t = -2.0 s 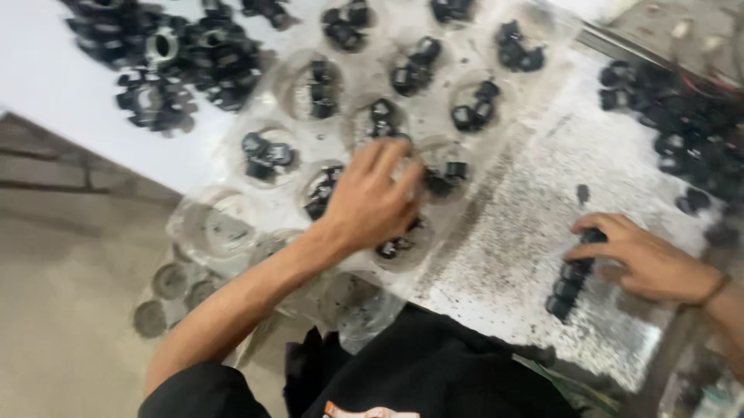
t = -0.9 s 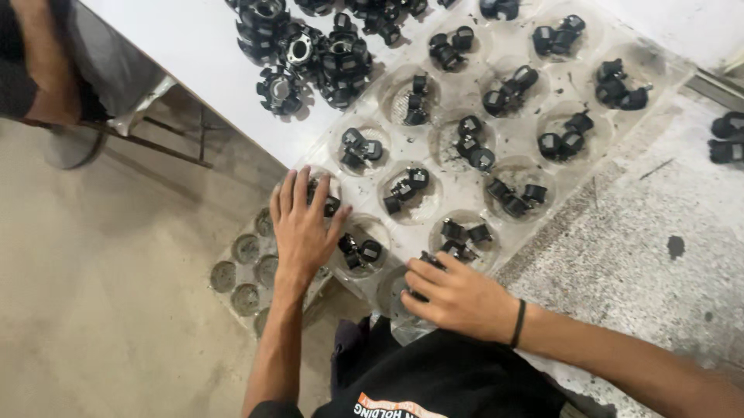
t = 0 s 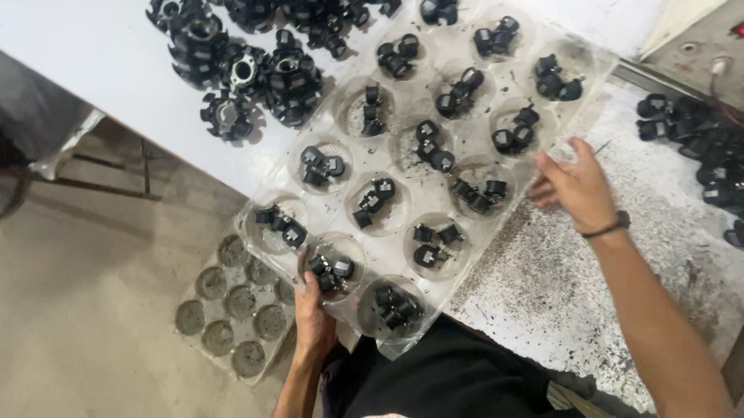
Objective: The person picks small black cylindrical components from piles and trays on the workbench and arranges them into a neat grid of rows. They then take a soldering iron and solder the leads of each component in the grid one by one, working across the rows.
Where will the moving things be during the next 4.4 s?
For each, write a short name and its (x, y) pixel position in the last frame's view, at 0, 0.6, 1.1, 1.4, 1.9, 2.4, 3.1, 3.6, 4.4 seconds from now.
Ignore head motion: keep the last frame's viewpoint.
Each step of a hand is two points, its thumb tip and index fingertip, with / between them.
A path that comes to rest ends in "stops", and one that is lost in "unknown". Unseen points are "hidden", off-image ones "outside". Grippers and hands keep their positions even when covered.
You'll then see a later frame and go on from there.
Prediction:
clear plastic tray of components: (424, 157) (452, 154) (448, 135) (464, 119) (499, 67) outside outside stops
small bunch of black components: (280, 225) (310, 207) (307, 186) (330, 174) (368, 131) (446, 46) outside stops
small bunch of black components: (395, 307) (420, 297) (430, 287) (459, 261) (511, 198) (615, 66) outside stops
left hand: (308, 272)/(309, 248) (329, 253)/(339, 230) (330, 233)/(337, 215) (362, 212)/(373, 196) (410, 150)/(420, 145) (529, 7)/(557, 28) outside outside outside
right hand: (539, 158)/(565, 140) (592, 124)/(621, 89) (595, 87)/(608, 60) (613, 58)/(629, 31) outside outside (503, 106)/(504, 72) stops

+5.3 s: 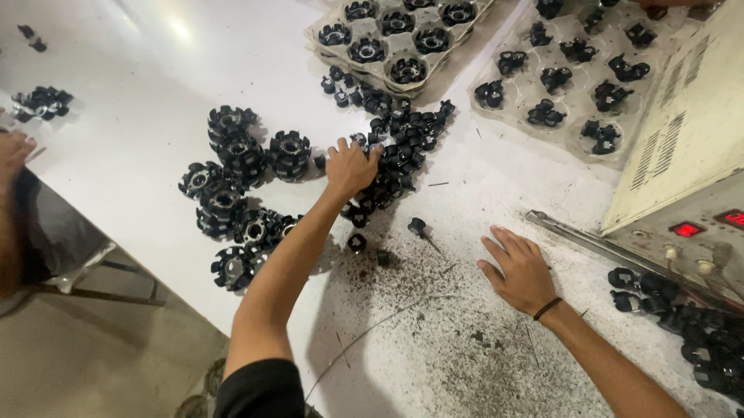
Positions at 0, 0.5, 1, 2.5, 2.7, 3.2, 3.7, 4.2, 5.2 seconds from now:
heap of black cylindrical components: (393, 160) (393, 156) (385, 158) (468, 271) (543, 320) (656, 366) (689, 377) (717, 405) (702, 401)
left hand: (384, 141)/(352, 141) (389, 140)/(369, 117) (347, 57)/(347, 49) (472, 239)/(465, 205) (547, 280)/(541, 249) (399, 326)/(409, 294) (638, 316)/(646, 291) (575, 343)/(603, 309) (523, 339)/(539, 329)
right hand: (477, 256)/(480, 234) (406, 117)/(416, 97) (411, 128)/(422, 107) (468, 237)/(465, 207) (549, 289)/(548, 261) outside/(514, 412) (549, 398)/(541, 371) outside/(639, 410) (552, 386)/(560, 375)

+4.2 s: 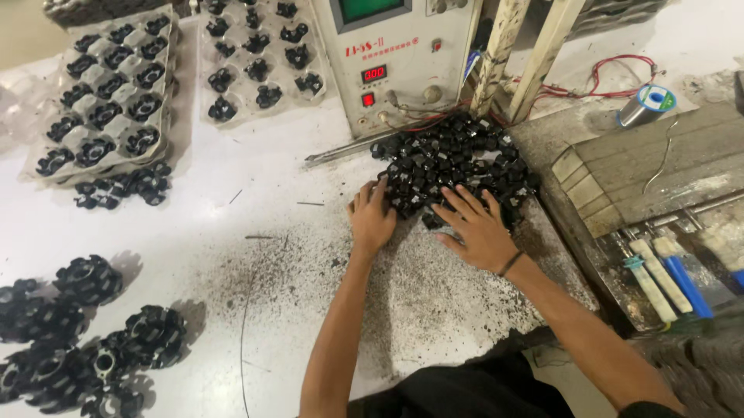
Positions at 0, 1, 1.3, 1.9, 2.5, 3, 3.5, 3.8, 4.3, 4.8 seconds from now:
black cylindrical component: hidden (393, 236) (387, 257) (370, 236) (369, 237) (369, 238) (370, 241) (369, 240) (370, 242) hidden
black cylindrical component: hidden (388, 197) (388, 197) (383, 225) (378, 254) (376, 254) stops
black cylindrical component: hidden hidden (417, 224) (417, 224) (417, 224) (399, 251) (381, 278) (378, 269) stops
black cylindrical component: hidden hidden (428, 225) (428, 225) (428, 225) (428, 225) (428, 225) (428, 225) (382, 286) (377, 274)
left hand: (388, 207)/(380, 175) (363, 234)/(367, 219) (360, 227)/(368, 214) (371, 248)/(376, 225) (371, 245)/(379, 226) (374, 252)/(383, 226) (374, 263)/(383, 232) (376, 267)/(386, 227) (378, 278)/(381, 233) (381, 291)/(385, 223)
right hand: (442, 236)/(438, 208) (398, 242)/(396, 232) (392, 262)/(392, 256) (390, 221)/(390, 213) (384, 256)/(396, 246) (395, 242)/(410, 235) (391, 282)/(392, 278) (400, 252)/(409, 246) (395, 302)/(394, 288) (430, 222)/(421, 204)

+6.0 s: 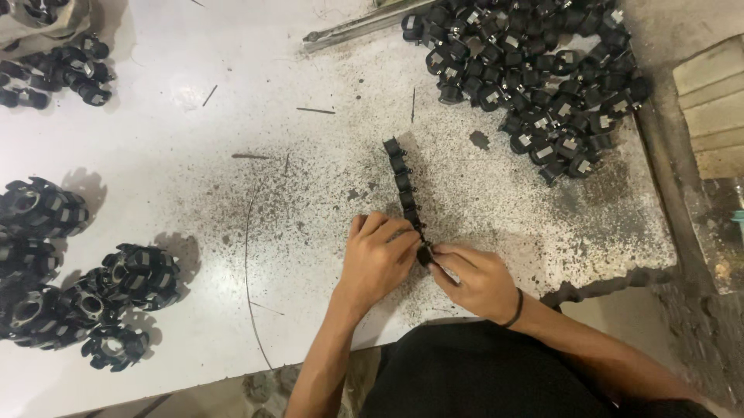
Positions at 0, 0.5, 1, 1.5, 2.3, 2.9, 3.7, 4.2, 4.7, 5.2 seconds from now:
black cylindrical component: (424, 253) (417, 232) (412, 224) stops
black cylindrical component: hidden (499, 143) (493, 157) (450, 241) (430, 272) (428, 264) (424, 254) stops
black cylindrical component: hidden hidden hidden hidden hidden (490, 161) (429, 271) stops
black cylindrical component: hidden hidden hidden hidden hidden hidden (449, 109) (425, 127) (410, 115) (414, 121)
black cylindrical component: hidden hidden hidden hidden hidden hidden hidden hidden (428, 79) (421, 134)
left hand: (413, 246)/(416, 240) (424, 264)/(423, 256) (423, 267)/(426, 253) (420, 267)/(425, 257) (418, 269)/(426, 257) (428, 281)/(428, 271) (390, 129)/(391, 110) (390, 129)/(390, 111) (397, 118)/(399, 96) (412, 120)/(424, 105)
right hand: (433, 270)/(437, 261) (485, 166)/(483, 156) (506, 179)/(493, 164) (462, 262)/(453, 239) (436, 285)/(441, 280) (489, 156)/(490, 150) (447, 117)/(452, 96) (424, 131)/(434, 121) (434, 86)/(437, 84) (430, 138)/(435, 134)

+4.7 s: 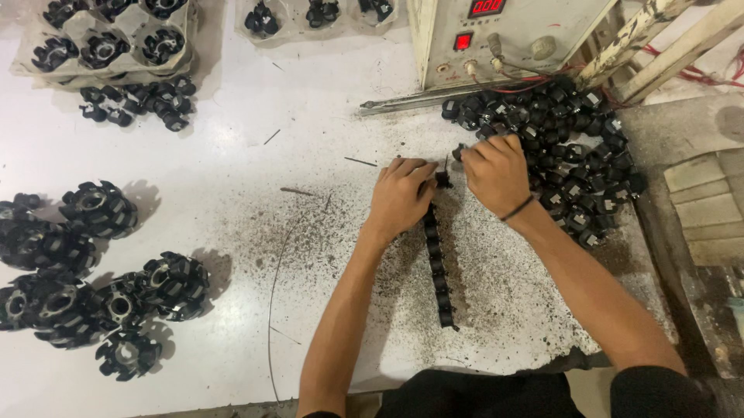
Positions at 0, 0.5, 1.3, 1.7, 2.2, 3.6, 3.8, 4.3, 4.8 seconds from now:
black cylindrical component: (460, 153) (447, 197) (446, 199) (446, 202) (448, 204) hidden hidden hidden (449, 200)
black cylindrical component: hidden (474, 164) (495, 163) (473, 197) (453, 230) (454, 224) (456, 227) (453, 226) (452, 215)
black cylindrical component: hidden hidden hidden hidden hidden (532, 179) (507, 231) (476, 250) (476, 250)
left hand: (430, 181)/(434, 164) (441, 185)/(452, 173) (447, 202)/(458, 185) (449, 223)/(462, 190) (449, 221)/(461, 188) (457, 255)/(473, 180) (458, 257)/(479, 178) (454, 259)/(472, 185) (456, 273)/(457, 264)
right hand: (465, 160)/(467, 158) (455, 202)/(459, 199) (498, 184)/(495, 166) (483, 210)/(478, 192) (461, 238)/(471, 245) (527, 199)/(521, 175) (495, 243)/(502, 232) (499, 248)/(511, 238) (494, 281)/(501, 261)

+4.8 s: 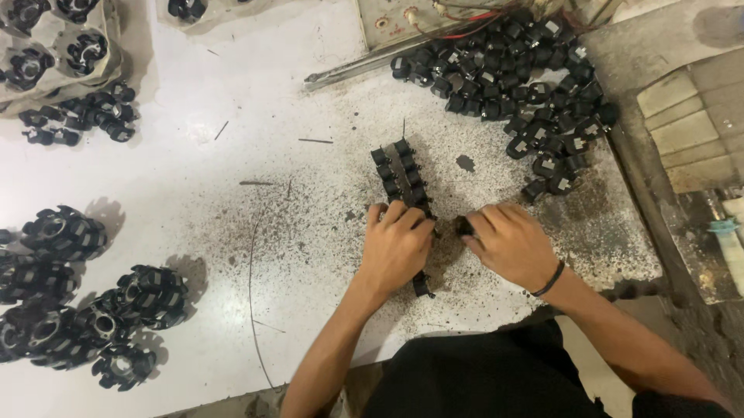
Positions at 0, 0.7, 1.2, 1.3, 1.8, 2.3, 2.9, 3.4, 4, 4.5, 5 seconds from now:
black cylindrical component: (463, 226) (430, 226) (429, 227) (429, 227) (429, 227) (429, 227) (429, 227) hidden hidden hidden hidden
black cylindrical component: hidden (514, 151) (444, 265) (442, 265) (435, 243) (435, 244) (435, 244) hidden hidden hidden hidden
black cylindrical component: hidden hidden (534, 190) (534, 190) (502, 209) (444, 283) (443, 273) (443, 264) stops
black cylindrical component: hidden hidden hidden hidden hidden hidden (530, 169) (428, 137) (435, 134) (431, 140) hidden
black cylindrical component: hidden hidden hidden hidden hidden hidden hidden hidden (452, 122) (436, 159) (434, 146)
left hand: (428, 238)/(428, 228) (427, 245)/(431, 235) (434, 255)/(435, 249) (433, 254)/(436, 248) (443, 274)/(447, 266) (434, 273)/(439, 265) (447, 292)/(451, 282) (401, 146)/(404, 133) (423, 138)/(431, 118) (429, 140)/(435, 128) (434, 155)/(446, 127)
right hand: (469, 239)/(472, 218) (528, 165)/(519, 144) (450, 280)/(456, 275) (450, 271)/(459, 265) (515, 227)/(499, 205) (449, 301)/(454, 293) (526, 175)/(536, 171) (433, 133)/(441, 134) (463, 144)/(450, 129) (445, 158)/(450, 157) (473, 143)/(466, 127)

